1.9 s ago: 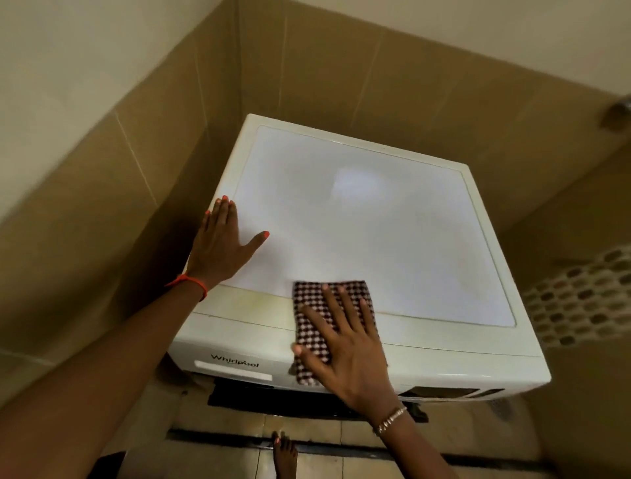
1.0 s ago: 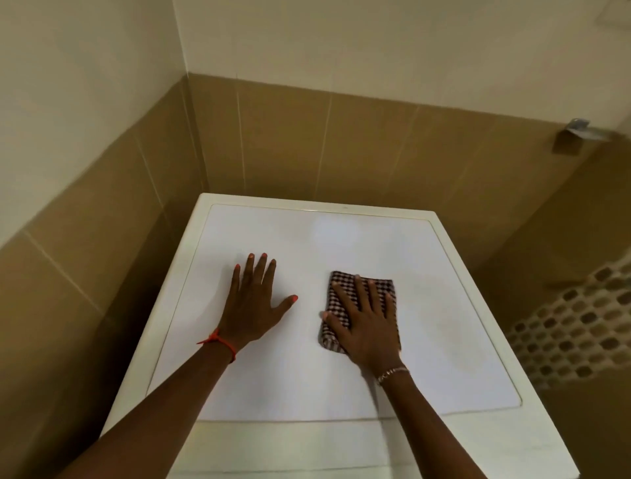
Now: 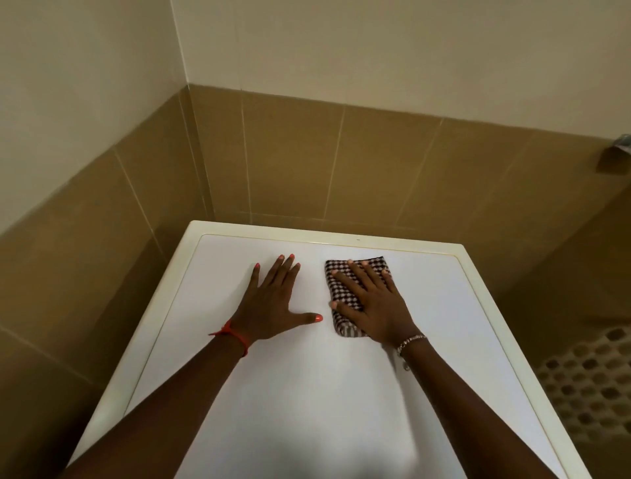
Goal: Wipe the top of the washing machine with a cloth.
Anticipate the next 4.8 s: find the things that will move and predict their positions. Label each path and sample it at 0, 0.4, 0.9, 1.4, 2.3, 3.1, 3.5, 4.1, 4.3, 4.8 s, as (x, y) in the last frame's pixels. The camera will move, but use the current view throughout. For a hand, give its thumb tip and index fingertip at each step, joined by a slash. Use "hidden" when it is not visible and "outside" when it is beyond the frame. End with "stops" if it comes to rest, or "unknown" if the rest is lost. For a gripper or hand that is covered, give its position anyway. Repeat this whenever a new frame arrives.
checkered cloth: (359, 295) (335, 256) (354, 248) (410, 251) (466, 291) (414, 308) (402, 383) (460, 417) (504, 381) (535, 469)
left hand: (321, 318)/(298, 259) (322, 314)/(294, 256) (324, 314)/(296, 258) (325, 314)/(295, 257) (324, 314)/(296, 258) (322, 316)/(296, 260) (320, 321)/(293, 264) (319, 317)/(294, 261) (328, 322)/(297, 266) outside/(316, 410)
right hand: (333, 304)/(336, 266) (307, 261)/(311, 235) (323, 247)/(331, 226) (387, 249)/(392, 227) (446, 293)/(444, 267) (384, 311)/(390, 278) (378, 394)/(377, 347) (434, 428)/(428, 371) (471, 380)/(476, 337) (514, 474)/(494, 402)

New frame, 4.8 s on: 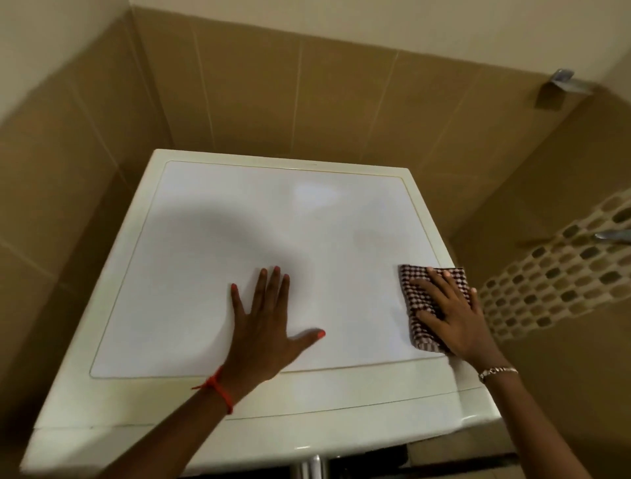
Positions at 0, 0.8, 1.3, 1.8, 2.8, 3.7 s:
checkered cloth: (436, 307) (417, 368) (446, 426) (443, 331) (226, 462) (191, 460)
left hand: (321, 322)/(280, 289) (307, 321)/(282, 293) (311, 319)/(286, 277) (312, 316)/(285, 287) (127, 445)/(154, 370) outside/(153, 380)
right hand: (419, 309)/(415, 273) (377, 367)/(394, 316) (420, 431)/(426, 372) (404, 323)/(418, 288) outside/(185, 428) outside

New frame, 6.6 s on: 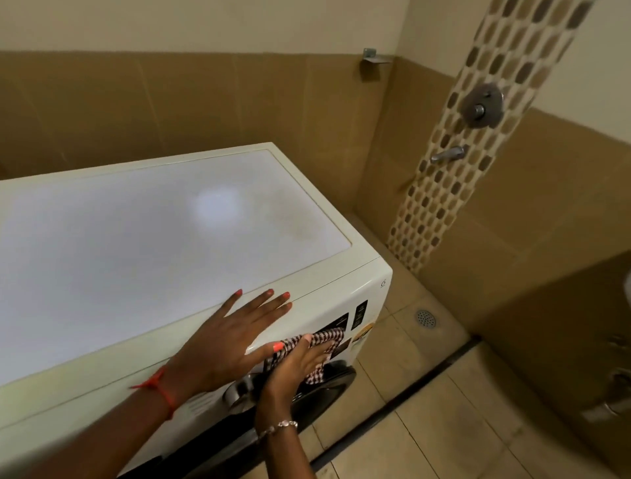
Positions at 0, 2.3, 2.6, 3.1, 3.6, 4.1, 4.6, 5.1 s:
checkered cloth: hidden (287, 340) (272, 339) (207, 74) outside outside (222, 59) (433, 0)
left hand: (279, 344)/(288, 303) (267, 331)/(283, 305) (260, 309)/(288, 321) outside/(139, 46) unknown

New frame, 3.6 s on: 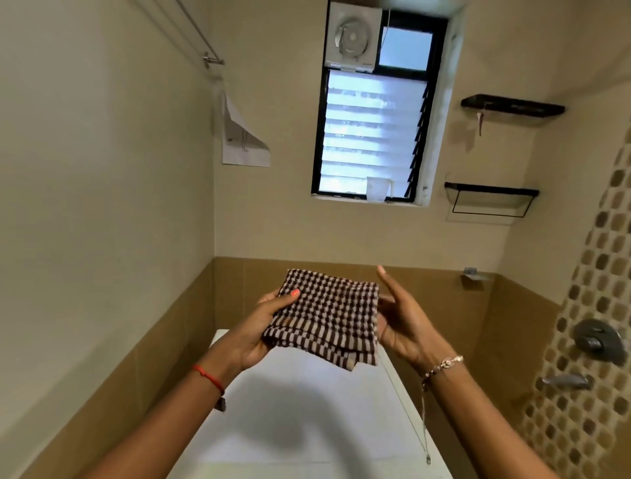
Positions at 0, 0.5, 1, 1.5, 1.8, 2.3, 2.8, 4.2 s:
checkered cloth: (325, 316) (309, 318) (354, 331) (465, 315) (536, 288) (554, 256) (536, 230) (484, 182)
left hand: (303, 295)/(309, 291) (288, 299)/(295, 300) (329, 307)/(336, 307) (438, 294)/(440, 294) (503, 272)/(509, 273) (529, 244)/(534, 246) (517, 219)/(519, 220) (472, 178)/(470, 177)
right hand: (367, 275)/(340, 289) (326, 307)/(320, 307) (373, 320)/(373, 318) (487, 305)/(486, 310) (554, 280)/(555, 285) (572, 249)/(573, 251) (550, 225)/(551, 225) (490, 181)/(492, 180)

